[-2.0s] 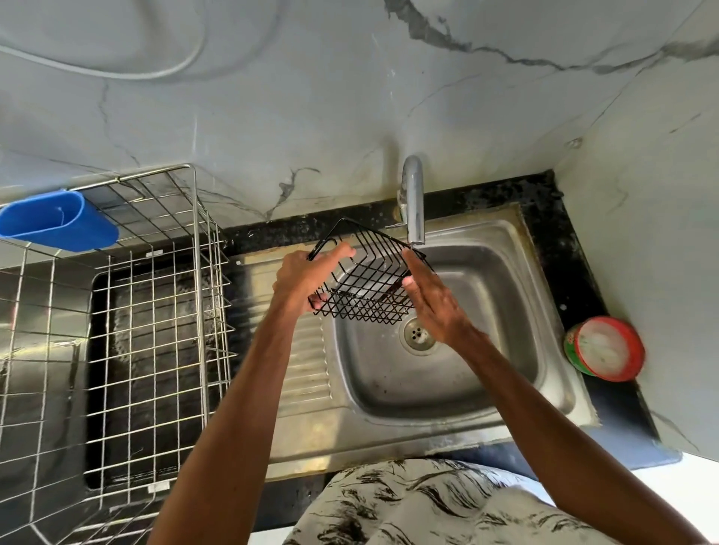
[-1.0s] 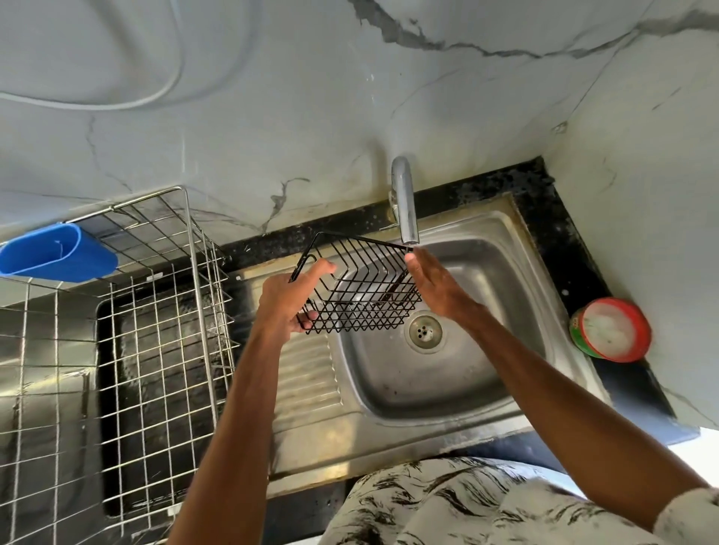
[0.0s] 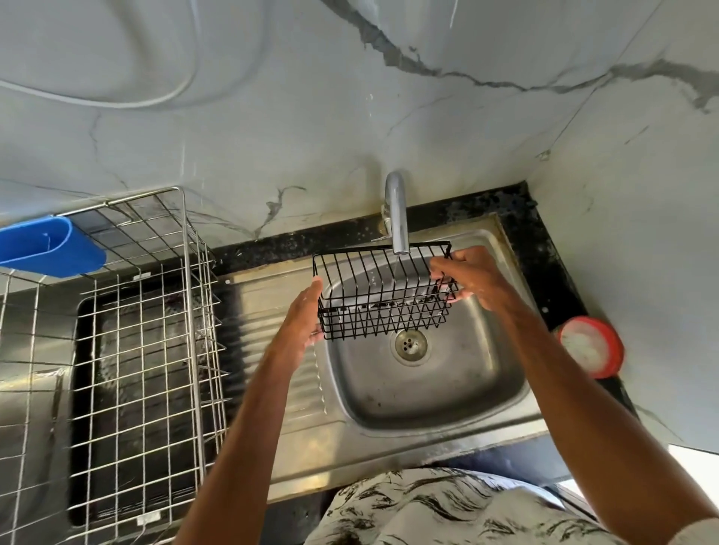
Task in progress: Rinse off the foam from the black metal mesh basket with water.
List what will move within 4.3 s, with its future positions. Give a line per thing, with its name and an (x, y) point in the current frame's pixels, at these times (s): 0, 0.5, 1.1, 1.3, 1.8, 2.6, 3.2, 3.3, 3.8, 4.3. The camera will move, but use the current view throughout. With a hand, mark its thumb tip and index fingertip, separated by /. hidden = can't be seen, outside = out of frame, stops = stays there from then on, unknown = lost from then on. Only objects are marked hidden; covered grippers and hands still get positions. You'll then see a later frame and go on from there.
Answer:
black wire mesh basket: (384, 290) (388, 296) (382, 307) (385, 301) (388, 307) (397, 314) (393, 309) (391, 309) (386, 309) (380, 310)
left hand: (318, 280)/(315, 290) (339, 289)/(313, 282) (386, 289)/(326, 276) (379, 299)/(367, 297) (382, 297)/(368, 306) (391, 326)/(365, 312) (386, 324)/(358, 309) (383, 326)/(356, 308) (377, 314)/(353, 309) (375, 321)/(351, 314)
right hand: (429, 266)/(436, 274) (415, 269)/(444, 278) (385, 279)/(414, 263) (404, 254)/(407, 248) (378, 290)/(381, 257) (389, 283)/(397, 256) (384, 286)/(388, 253) (385, 280)/(387, 252) (370, 318)/(367, 275) (393, 305)/(394, 265)

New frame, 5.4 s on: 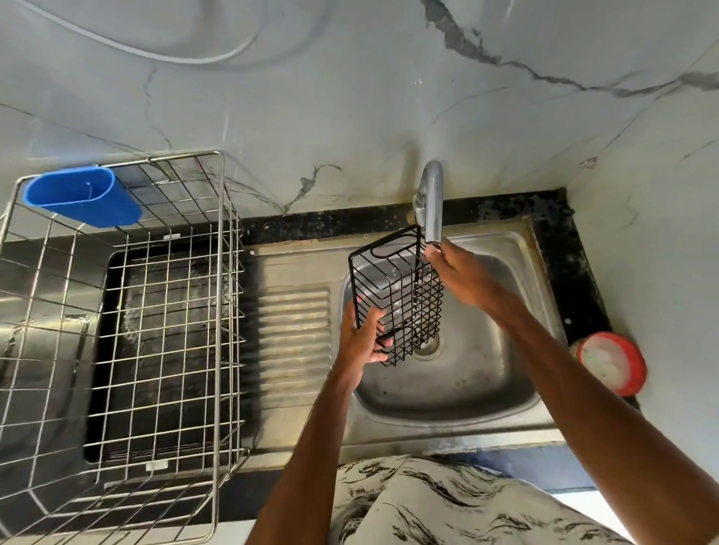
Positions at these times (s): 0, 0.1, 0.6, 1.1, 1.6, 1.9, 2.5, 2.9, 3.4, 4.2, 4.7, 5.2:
black wire mesh basket: (397, 294) (396, 291) (401, 283) (399, 273) (416, 297) (406, 282) (396, 279) (400, 278) (386, 283) (406, 264) (385, 270) (380, 282)
left hand: (382, 311)/(364, 297) (381, 308)/(368, 297) (357, 296)/(353, 292) (406, 272)/(370, 253) (397, 292)/(383, 281) (381, 287)/(367, 275) (366, 289)/(354, 274) (373, 282)/(358, 270) (362, 288)/(344, 278) (381, 266)/(368, 254) (363, 273)/(351, 263) (348, 293)/(338, 283)
right hand: (424, 248)/(428, 247) (425, 245)/(426, 243) (422, 253)/(423, 266) (404, 269)/(413, 272) (398, 271)/(412, 236) (420, 265)/(433, 246) (430, 248)/(445, 247) (399, 262)/(409, 230) (423, 253)/(412, 267) (414, 265)/(422, 239) (421, 265)/(429, 250) (419, 249)/(431, 257)

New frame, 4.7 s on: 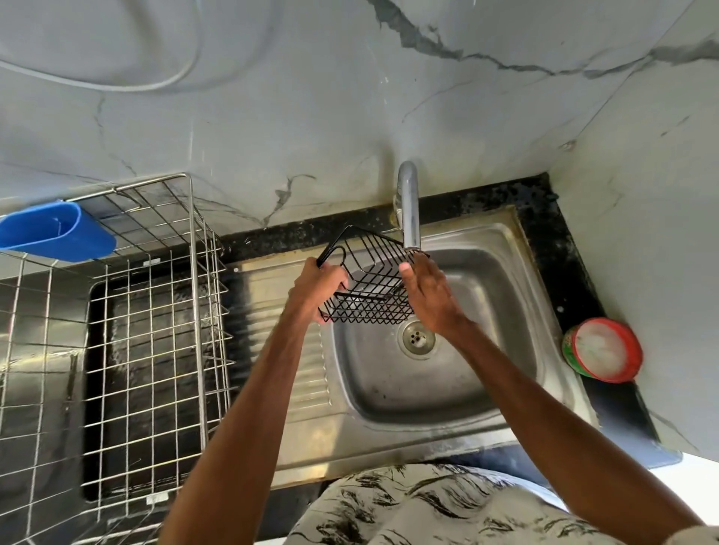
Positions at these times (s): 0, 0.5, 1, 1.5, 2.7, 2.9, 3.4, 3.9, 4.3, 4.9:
black wire mesh basket: (368, 278) (365, 290) (362, 294) (372, 297) (391, 307) (394, 304) (398, 317) (424, 298) (449, 269) (454, 303)
left hand: (346, 283)/(334, 273) (333, 305)/(323, 295) (328, 321)/(324, 316) (339, 318)/(331, 313) (350, 294)/(332, 295) (351, 321)/(331, 280) (348, 337)/(324, 275) (373, 305)/(369, 299) (393, 298)/(389, 270) (405, 265)/(408, 265)
right hand: (404, 269)/(412, 252) (401, 253)/(416, 258) (361, 251)/(383, 240) (368, 262)/(377, 244) (437, 277)/(441, 280) (465, 275)/(455, 284) (465, 321)/(459, 318) (494, 283)/(493, 290) (524, 260)/(527, 243) (455, 255)/(463, 223)

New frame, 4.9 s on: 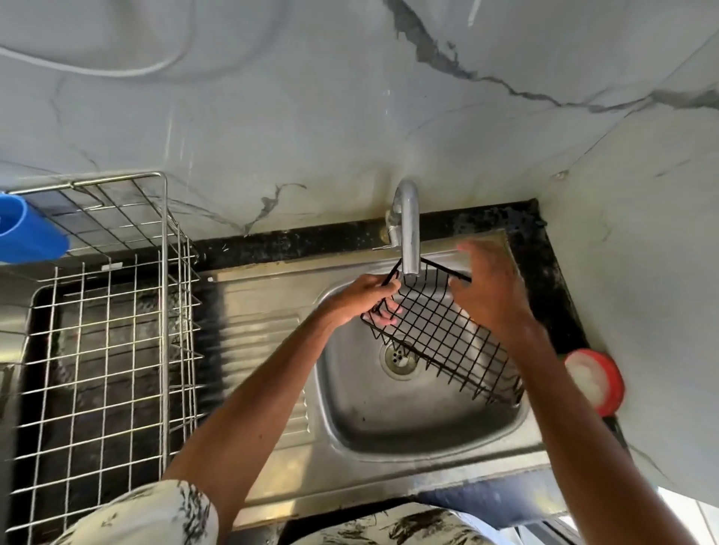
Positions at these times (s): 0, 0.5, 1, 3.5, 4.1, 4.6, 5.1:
black wire mesh basket: (445, 328) (419, 353) (401, 348) (380, 341) (371, 329) (388, 349) (393, 345)
left hand: (397, 286)/(398, 284) (386, 279)/(380, 266) (379, 298)/(375, 303) (389, 273)/(384, 283) (378, 266)/(353, 248) (374, 278)/(338, 286) (365, 284)/(337, 289)
right hand: (452, 280)/(461, 247) (438, 326)/(424, 326) (428, 280)/(433, 273) (368, 286)/(378, 275) (398, 293)/(398, 291) (401, 281)/(390, 296) (387, 271)/(386, 279)

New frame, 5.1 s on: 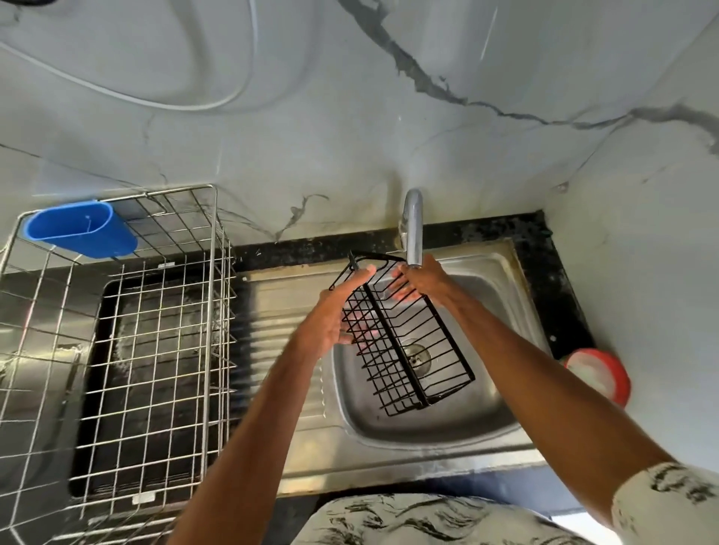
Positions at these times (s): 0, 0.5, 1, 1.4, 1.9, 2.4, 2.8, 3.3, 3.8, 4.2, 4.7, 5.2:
black wire mesh basket: (401, 334) (394, 340) (381, 322) (383, 322) (377, 302) (358, 286) (368, 290) (392, 319) (399, 326) (386, 327) (389, 320) (392, 313)
left hand: (374, 273)/(352, 283) (385, 284)/(356, 291) (377, 271)/(335, 275) (376, 273)/(334, 270) (369, 265)/(328, 258) (354, 253)/(309, 249) (366, 253)/(318, 247) (385, 269)/(362, 274) (403, 263)/(386, 272) (395, 262)/(364, 282) (395, 264)/(369, 275) (399, 254)/(372, 267)
right hand: (397, 270)/(396, 277) (408, 294)/(405, 292) (399, 296)/(400, 292) (397, 273)/(405, 267) (414, 315)/(415, 314) (406, 308)/(407, 311) (401, 295)/(400, 292) (401, 270)/(405, 266) (401, 297)/(386, 266) (410, 349)/(397, 318) (402, 332)/(396, 299) (402, 295)/(390, 262)

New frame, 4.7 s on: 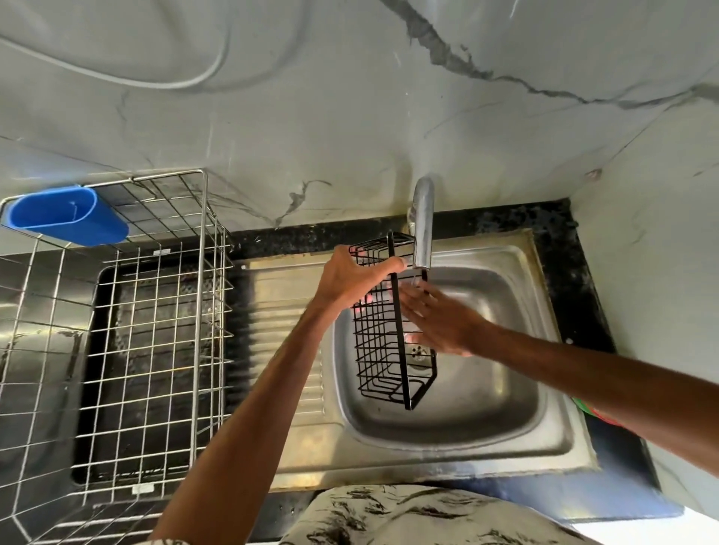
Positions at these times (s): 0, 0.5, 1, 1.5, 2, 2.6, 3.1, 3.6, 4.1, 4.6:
black wire mesh basket: (392, 321) (396, 313) (389, 296) (378, 284) (379, 275) (367, 247) (379, 244) (370, 238) (367, 246) (374, 249)
left hand: (399, 263)/(370, 276) (405, 253)/(375, 264) (392, 244)/(347, 227) (384, 239)/(341, 223) (373, 239)/(333, 229) (375, 262)/(327, 235) (387, 271)/(340, 239) (376, 262)/(329, 232) (370, 273)/(321, 245) (378, 279)/(329, 249)
right hand: (406, 333)/(400, 296) (407, 292)/(396, 256) (419, 324)/(396, 296) (413, 336)/(399, 319) (413, 319)/(401, 318) (399, 304)/(390, 280) (397, 289)/(392, 276) (414, 282)/(409, 273) (418, 311)/(406, 320) (422, 298)/(404, 309)

